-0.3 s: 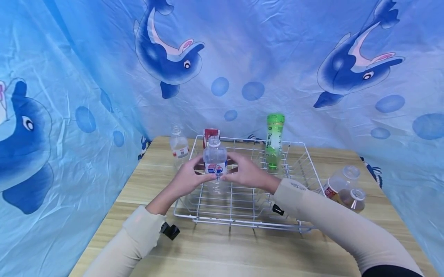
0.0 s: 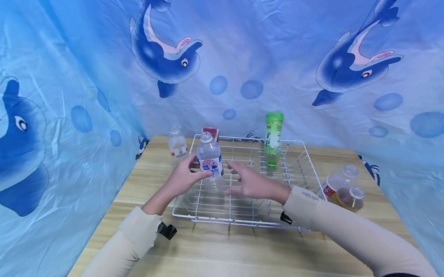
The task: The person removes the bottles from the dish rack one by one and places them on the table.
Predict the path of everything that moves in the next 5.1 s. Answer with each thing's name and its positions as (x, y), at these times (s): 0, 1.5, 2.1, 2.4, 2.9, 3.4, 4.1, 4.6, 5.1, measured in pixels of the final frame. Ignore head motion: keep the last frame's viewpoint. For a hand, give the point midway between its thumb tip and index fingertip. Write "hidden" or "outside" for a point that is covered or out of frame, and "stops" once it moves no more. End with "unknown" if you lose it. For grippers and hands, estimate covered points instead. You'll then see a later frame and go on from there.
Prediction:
clear bottle with blue and red label: (210, 162) (195, 161) (183, 160) (180, 158) (172, 159) (162, 157) stops
left hand: (205, 164) (188, 166) (176, 164) (172, 162) (164, 161) (154, 162) stops
right hand: (221, 176) (267, 216) stops

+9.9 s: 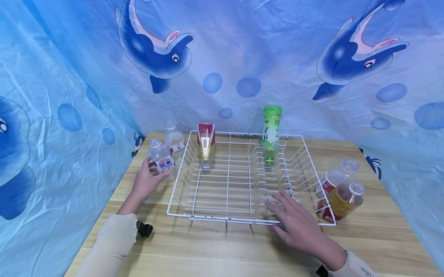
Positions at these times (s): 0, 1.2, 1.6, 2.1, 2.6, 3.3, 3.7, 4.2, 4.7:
left hand: (153, 165) (168, 145) (192, 149) (199, 142) (203, 145) (203, 143) (201, 145) stops

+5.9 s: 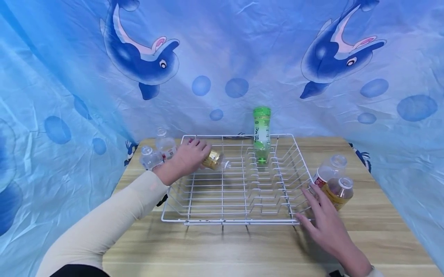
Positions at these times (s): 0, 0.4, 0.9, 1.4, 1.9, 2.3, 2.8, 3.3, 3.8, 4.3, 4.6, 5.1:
tea bottle with gold and red label: (207, 157) (213, 159) (214, 163) (217, 166) (223, 171) (229, 177) (235, 181) (236, 182) (236, 183) (237, 182) stops
left hand: (202, 159) (209, 164) (213, 164) (216, 167) (222, 171) (227, 177) (232, 183) (233, 184) (220, 184) (202, 193) (192, 193) (184, 194)
right hand: (297, 202) (287, 195) (276, 187) (262, 184) (248, 179) (235, 180) (233, 182) (233, 182) (234, 183) stops

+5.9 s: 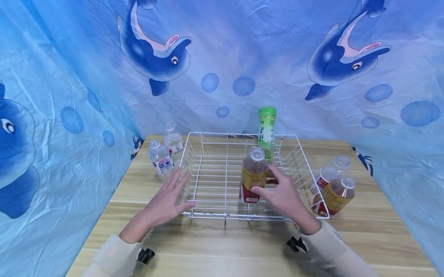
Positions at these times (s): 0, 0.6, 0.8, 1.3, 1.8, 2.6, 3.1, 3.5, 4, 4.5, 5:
tea bottle with gold and red label: (253, 176) (265, 176) (271, 175) (281, 176) (291, 178) (307, 182) (317, 187) (329, 192) (346, 198) (373, 202) (389, 200)
right hand: (252, 178) (264, 178) (270, 176) (280, 177) (292, 179) (309, 184) (319, 190) (331, 195) (347, 201) (376, 204) (394, 200)

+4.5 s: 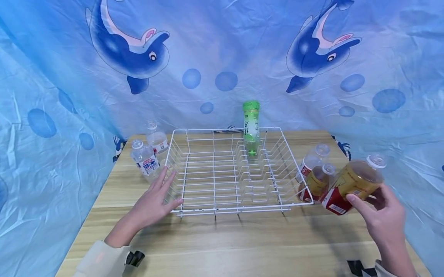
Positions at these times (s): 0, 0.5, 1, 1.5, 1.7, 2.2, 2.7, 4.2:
tea bottle with gold and red label: (352, 185) (366, 183) (367, 176) (360, 170) (357, 169) (347, 170) (341, 173) (341, 174)
right hand: (355, 188) (370, 182) (372, 177) (364, 170) (360, 170) (347, 171) (340, 176) (345, 176)

